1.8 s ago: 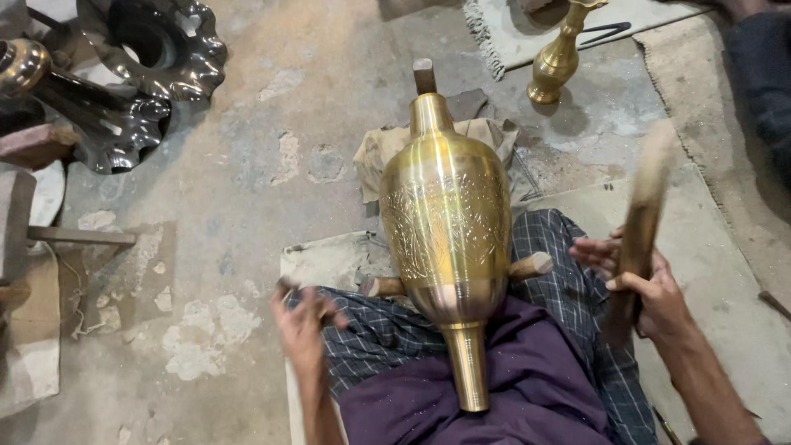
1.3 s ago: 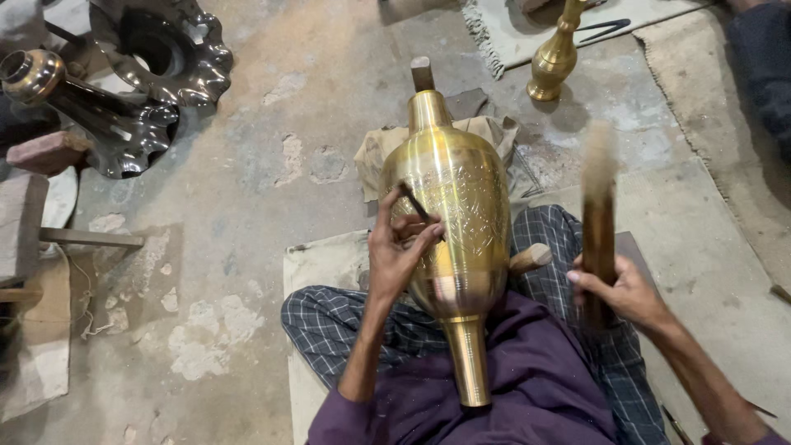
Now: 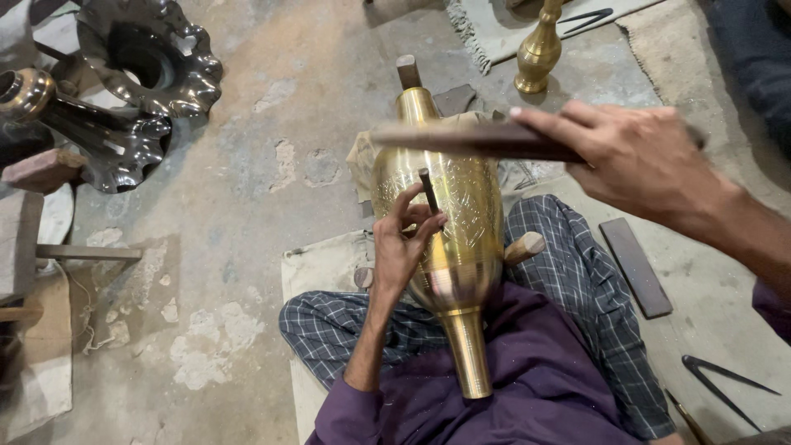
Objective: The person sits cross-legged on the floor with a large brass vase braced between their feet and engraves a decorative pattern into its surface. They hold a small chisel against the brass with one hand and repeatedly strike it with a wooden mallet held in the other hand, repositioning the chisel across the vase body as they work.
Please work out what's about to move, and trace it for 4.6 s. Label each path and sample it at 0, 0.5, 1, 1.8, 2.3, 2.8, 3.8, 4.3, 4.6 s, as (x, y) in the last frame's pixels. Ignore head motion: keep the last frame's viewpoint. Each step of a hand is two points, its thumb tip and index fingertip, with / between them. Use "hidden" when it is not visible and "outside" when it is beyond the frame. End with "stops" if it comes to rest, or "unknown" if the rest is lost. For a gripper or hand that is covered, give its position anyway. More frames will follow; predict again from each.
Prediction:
long wooden mallet stick: (534, 141) (514, 135) (511, 135) (521, 136) (536, 153) (560, 176) (567, 174) (548, 157) (537, 146)
small dark metal chisel: (430, 195) (435, 198) (436, 198) (446, 199) (454, 203) (465, 206) (470, 205) (454, 202) (446, 203)
left hand: (441, 216)/(426, 184) (444, 215)/(431, 185) (447, 220)/(431, 187) (448, 223)/(440, 190) (455, 228)/(448, 193) (457, 232)/(461, 194) (461, 229)/(466, 190) (454, 225)/(451, 191) (452, 223)/(441, 193)
right hand: (569, 152)/(525, 112) (564, 151)/(513, 105) (554, 143)/(505, 102) (566, 167)/(527, 114) (581, 177)/(549, 125) (594, 185)/(558, 153) (606, 212)/(587, 160) (597, 175)/(560, 131) (588, 147)/(537, 115)

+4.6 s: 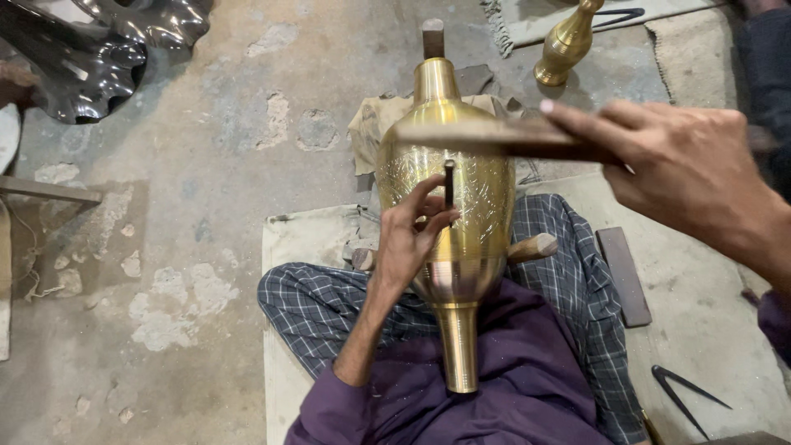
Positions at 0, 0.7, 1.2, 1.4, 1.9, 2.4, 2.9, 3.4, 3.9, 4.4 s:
long wooden mallet stick: (556, 143) (506, 153) (480, 148) (441, 145) (471, 132) (547, 144) (593, 189) (571, 200) (587, 150) (580, 165)
small dark metal chisel: (449, 189) (422, 215) (419, 210) (418, 211) (422, 206) (445, 191) (479, 207) (461, 192) (467, 195) (479, 200)
left hand: (452, 211)/(446, 178) (439, 223)/(408, 199) (438, 218)/(411, 201) (438, 220)/(407, 202) (438, 217)/(409, 192) (447, 213)/(445, 181) (459, 227)/(484, 193) (459, 218)/(463, 178) (455, 221)/(466, 180) (462, 224)/(477, 186)
right hand: (608, 153)/(563, 111) (502, 162)/(436, 142) (494, 142)/(436, 117) (488, 148)/(445, 109) (511, 128)/(467, 100) (587, 147)/(562, 111) (597, 233)/(607, 201) (583, 247)/(591, 196) (591, 217)/(604, 149) (581, 218)/(586, 171)

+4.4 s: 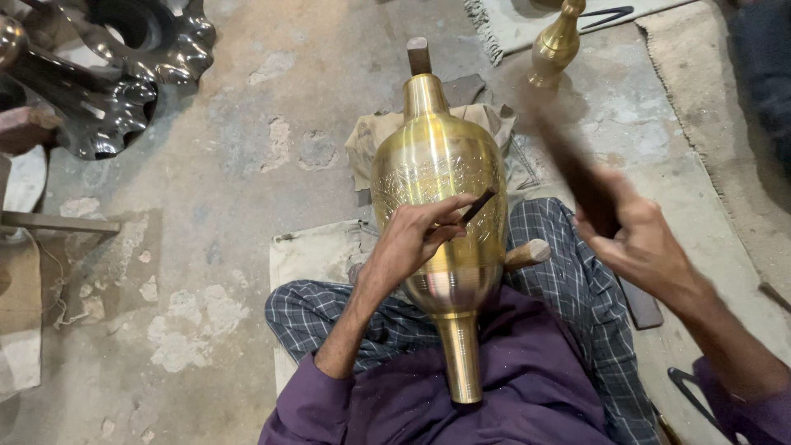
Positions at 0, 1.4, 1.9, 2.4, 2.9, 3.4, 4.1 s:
long wooden mallet stick: (575, 167) (567, 222) (563, 223) (562, 212) (576, 189) (548, 154) (506, 151)
small dark metal chisel: (476, 208) (485, 226) (484, 229) (473, 215) (472, 213) (452, 206) (423, 224)
left hand: (461, 232)/(473, 194) (466, 244)/(490, 211) (466, 245)/(491, 217) (456, 237)/(474, 200) (455, 238)/(472, 203) (451, 226)/(448, 195) (441, 233)/(414, 213)
right hand: (581, 220)/(581, 173) (605, 247)/(598, 216) (596, 246)/(596, 221) (600, 255)/(587, 201) (615, 220)/(610, 166) (595, 173)/(560, 126) (498, 151)/(439, 141)

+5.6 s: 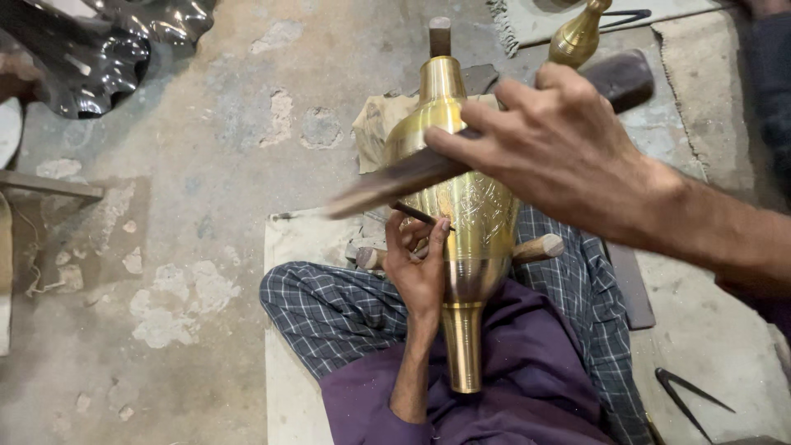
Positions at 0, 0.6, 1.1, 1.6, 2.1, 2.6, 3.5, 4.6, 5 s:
long wooden mallet stick: (492, 141) (490, 131) (551, 149) (582, 210) (578, 204) (575, 204) (576, 206) (612, 170) (577, 192)
small dark metal chisel: (421, 216) (431, 202) (450, 197) (480, 208) (485, 210) (484, 211) (484, 214) (485, 215) (477, 211)
left hand: (441, 224)/(409, 205) (446, 219)/(424, 191) (454, 217)/(447, 186) (464, 233)/(480, 196) (465, 234)/(483, 199) (467, 233)/(485, 197) (465, 236)/(484, 202) (463, 235)/(487, 206) (463, 232)/(477, 197)
right hand: (477, 152)/(441, 124) (527, 121)/(495, 98) (590, 158)/(560, 123) (600, 232)/(596, 197) (603, 234)/(597, 195) (595, 235)/(588, 197) (604, 241)/(597, 204) (612, 214)/(615, 168) (597, 204)/(580, 168)

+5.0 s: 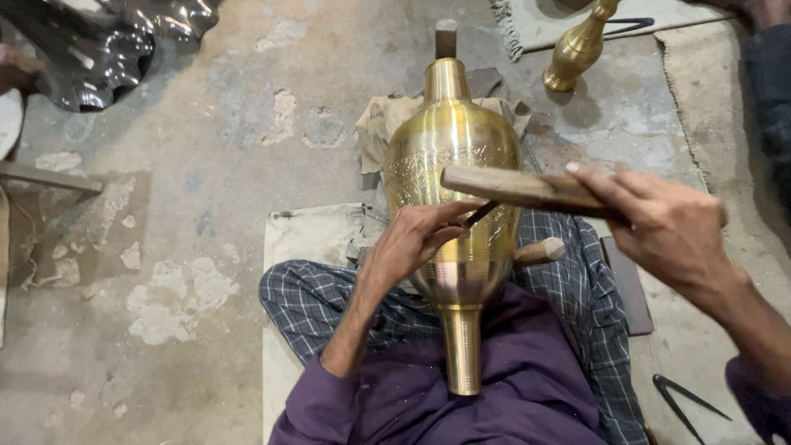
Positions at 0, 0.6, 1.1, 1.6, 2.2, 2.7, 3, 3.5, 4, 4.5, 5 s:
long wooden mallet stick: (578, 197) (551, 136) (503, 154) (514, 152) (463, 167) (429, 174) (467, 163) (545, 157) (572, 189) (574, 203) (596, 189)
small dark metal chisel: (478, 214) (441, 206) (423, 228) (424, 228) (414, 235) (423, 226) (425, 221) (436, 209) (477, 216) (474, 211) (476, 219)
left hand: (464, 234)/(479, 200) (449, 226)/(437, 198) (441, 235)/(413, 217) (440, 234)/(415, 218) (440, 236)/(417, 237) (443, 233)/(417, 217) (444, 231)/(415, 209) (450, 230)/(431, 202) (461, 238)/(475, 205) (462, 236)/(472, 199) (462, 241)/(477, 206)
right hand: (598, 209)/(581, 173) (573, 142)/(531, 109) (490, 163)/(424, 147) (502, 169)/(450, 143) (470, 172)/(410, 149) (468, 164)/(410, 149) (500, 154)/(446, 135) (560, 164)/(526, 136) (607, 214)/(600, 177) (607, 236)/(600, 189) (604, 238)/(608, 185)

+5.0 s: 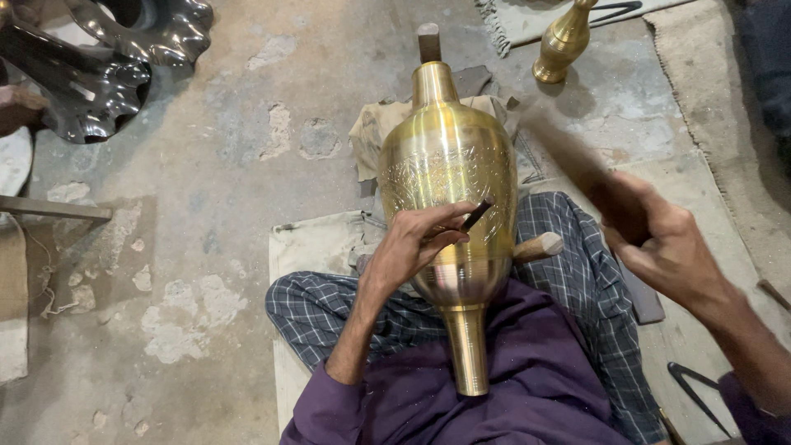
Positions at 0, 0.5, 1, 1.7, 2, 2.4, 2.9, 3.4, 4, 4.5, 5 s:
long wooden mallet stick: (593, 179) (615, 157) (616, 174) (578, 221) (579, 215) (641, 215) (585, 201) (584, 152) (560, 159) (572, 131) (492, 138)
small dark metal chisel: (475, 218) (481, 220) (484, 226) (481, 232) (485, 229) (490, 236) (466, 212) (470, 214) (458, 212) (460, 215) (430, 222)
left hand: (462, 241)/(474, 205) (464, 242)/(478, 207) (465, 243)/(481, 210) (466, 249)/(484, 219) (465, 249)/(483, 217) (467, 252)/(490, 223) (456, 240)/(462, 202) (458, 238)/(464, 204) (457, 238)/(453, 200) (454, 241)/(454, 206) (447, 236)/(426, 211)
right hand: (605, 228)/(605, 174) (591, 227)/(603, 187) (586, 226)/(600, 201) (615, 240)/(596, 204) (611, 231)/(603, 205) (598, 235)/(601, 219) (625, 235)/(602, 185) (620, 182)/(604, 123) (612, 189)/(577, 135) (618, 177)/(584, 110) (541, 161)/(489, 109)

